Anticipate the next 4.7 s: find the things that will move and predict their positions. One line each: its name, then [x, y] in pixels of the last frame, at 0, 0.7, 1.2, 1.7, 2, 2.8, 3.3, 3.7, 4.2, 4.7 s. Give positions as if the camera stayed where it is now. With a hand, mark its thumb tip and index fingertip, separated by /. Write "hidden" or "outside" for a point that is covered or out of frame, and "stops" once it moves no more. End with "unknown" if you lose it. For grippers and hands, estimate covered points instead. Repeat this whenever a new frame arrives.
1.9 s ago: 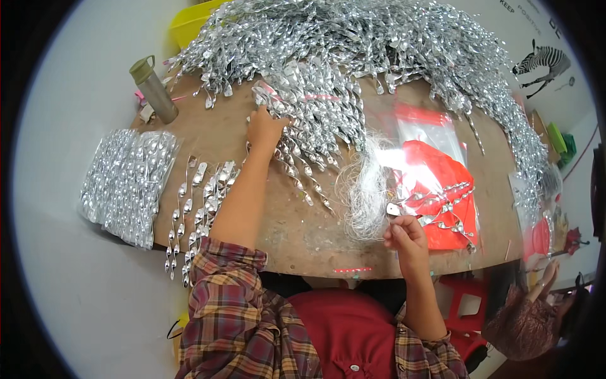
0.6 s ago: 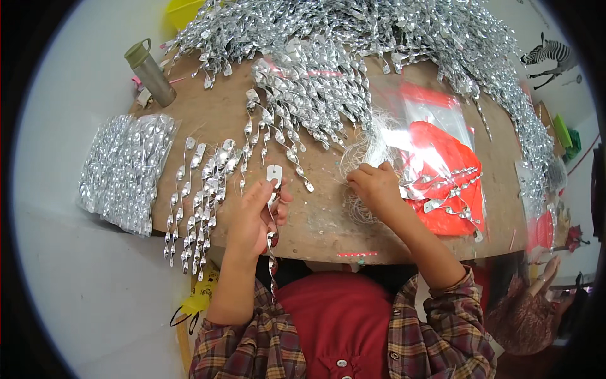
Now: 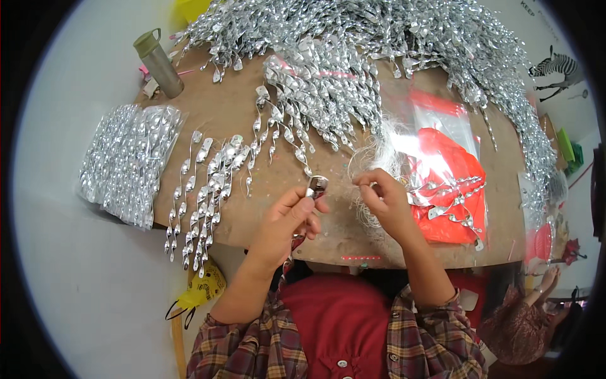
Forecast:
silver twisted spiral strip: [296, 241] [330, 225] [330, 223] [330, 222] [337, 225] [348, 231] [342, 223] [332, 231] [297, 246] [255, 267]
thin silver thread: [353, 181] [365, 214] [360, 210] [362, 210] [363, 211] [357, 217] [363, 213] [376, 217] [351, 224] [351, 223]
left hand: [308, 199]/[319, 195] [347, 224]/[353, 208] [349, 223]/[354, 206] [345, 221]/[351, 205] [352, 230]/[356, 209] [352, 213]/[356, 208] [361, 222]/[365, 207] [350, 230]/[351, 223] [313, 246]/[316, 242] [338, 231]/[343, 223]
right hand: [366, 187]/[367, 189] [380, 217]/[382, 205] [379, 217]/[381, 202] unknown

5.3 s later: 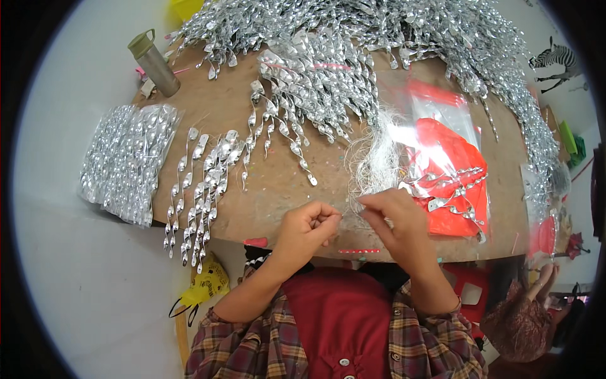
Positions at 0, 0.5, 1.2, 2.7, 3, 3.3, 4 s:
silver twisted spiral strip: [258, 261] [263, 259] [262, 261] [263, 267] [261, 266] [310, 256] [213, 203]
thin silver thread: [348, 209] [344, 217] [346, 215] [350, 222] [359, 216] [339, 225] hidden
left hand: [337, 218]/[339, 217] [335, 221]/[339, 219] [338, 221]/[339, 220] [341, 224]/[344, 223] [346, 230]/[350, 222] [324, 220]/[333, 218] [229, 193]/[227, 179]
right hand: [369, 212]/[366, 199] [351, 216]/[351, 211] [354, 217]/[352, 210] [358, 222]/[361, 218] [375, 203]/[371, 202] [356, 217]/[354, 216] [391, 173]/[384, 169]

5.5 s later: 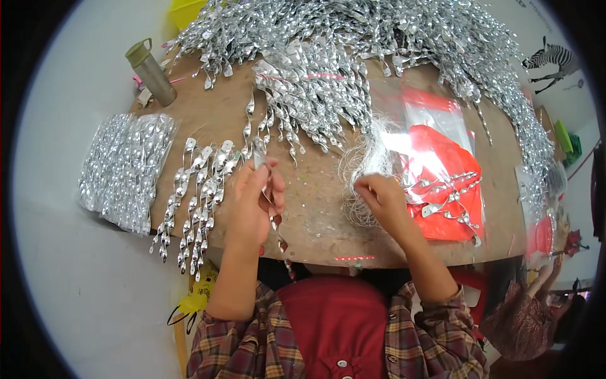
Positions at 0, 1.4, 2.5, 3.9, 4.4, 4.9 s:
silver twisted spiral strip: [271, 210] [307, 235] [307, 233] [321, 240] [327, 228] [289, 242]
thin silver thread: [354, 186] [359, 222] [346, 215] [342, 217] [353, 207] [344, 211]
left hand: [261, 168]/[273, 163] [329, 222]/[336, 222] [328, 230]/[332, 209] [333, 213]/[336, 214] [350, 226]/[352, 208] [320, 241]/[332, 215]
right hand: [360, 190]/[360, 185] [372, 219]/[372, 217] [357, 222]/[359, 210] [352, 223]/[347, 216] [366, 198]/[359, 196] [379, 193]/[372, 195]

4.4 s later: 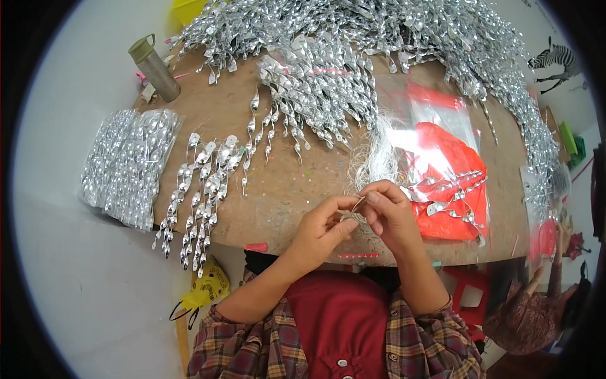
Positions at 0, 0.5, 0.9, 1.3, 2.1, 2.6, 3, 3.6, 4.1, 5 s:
silver twisted spiral strip: [331, 225] [292, 238] [279, 240] [273, 241] [320, 262] [265, 265] stops
thin silver thread: [358, 204] [349, 208] [339, 210] [337, 210] [350, 230] [348, 216] [345, 214] [346, 217] [348, 218] [340, 216]
left hand: [355, 222]/[357, 204] [324, 237]/[337, 211] [303, 242]/[314, 217] [297, 244]/[305, 218] [342, 236]/[349, 223] [337, 223]/[338, 221] [339, 225]/[340, 222] [335, 222]/[340, 218] stops
right hand: [371, 195]/[364, 192] [385, 189]/[377, 192] [382, 188]/[376, 189] [384, 188]/[378, 188] [363, 211]/[356, 212] [364, 216]/[361, 204] [356, 215]/[355, 211] [354, 219]/[353, 216] [356, 222]/[354, 218] [348, 218]/[347, 215]

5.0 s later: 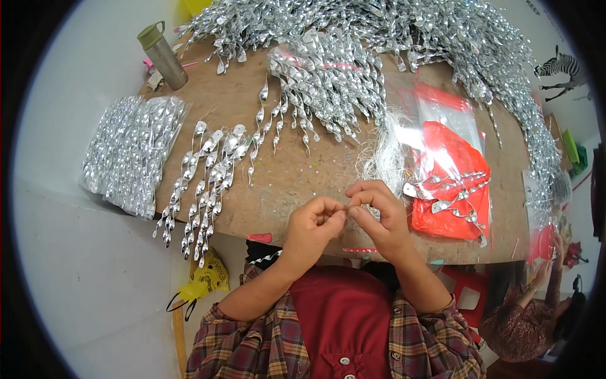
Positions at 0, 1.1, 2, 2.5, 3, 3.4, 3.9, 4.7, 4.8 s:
silver twisted spiral strip: [269, 257] [267, 261] [267, 258] [274, 263] [216, 189] [193, 199] hidden hidden hidden
silver twisted spiral strip: [257, 136] [257, 136] [257, 136] [257, 136] [257, 136] [257, 136] [257, 142] [301, 150] [305, 172]
thin silver thread: [347, 208] [352, 219] [351, 217] [390, 217] hidden hidden hidden hidden hidden
left hand: [344, 214]/[345, 211] [345, 219]/[347, 217] [344, 218]/[348, 217] [366, 256]/[381, 237] [229, 193]/[228, 174] [229, 153]/[219, 134] [262, 102]/[255, 93] [309, 153]/[308, 125] [316, 176]/[317, 148]
right hand: [355, 211]/[355, 208] [360, 221]/[361, 215] [356, 220]/[353, 209] [386, 182]/[388, 182] [403, 175]/[401, 166] [388, 183]/[384, 177] [397, 204]/[394, 198] [361, 216]/[362, 213] [362, 215]/[363, 212]

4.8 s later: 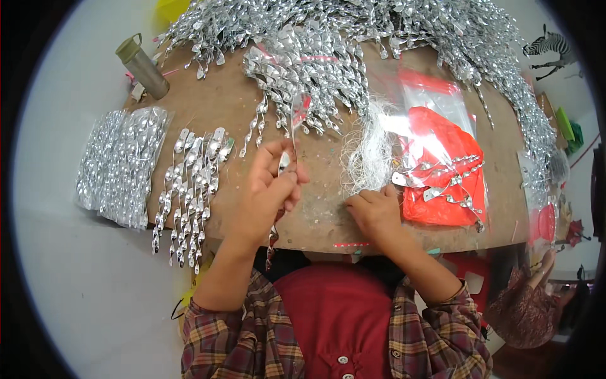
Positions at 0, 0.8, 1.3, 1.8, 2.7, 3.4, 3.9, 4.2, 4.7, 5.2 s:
silver twisted spiral strip: [284, 171] [325, 216] [323, 214] [321, 211] [318, 218] [326, 222] [328, 225] [329, 225] [335, 223] [336, 225]
thin silver thread: hidden [368, 210] [373, 198] [356, 202] [376, 191] [373, 185] [375, 188] [374, 190] [363, 210] [365, 195]
left hand: [295, 173]/[295, 144] [355, 216]/[353, 216] unknown
right hand: [352, 208]/[352, 205] [378, 207]/[377, 205] [407, 187]/[407, 186] [367, 208]/[364, 190] [389, 198]/[388, 196] [387, 192]/[386, 191] [388, 194]/[388, 192] [386, 196]/[386, 194] [376, 207]/[373, 202] [376, 206]/[373, 198]

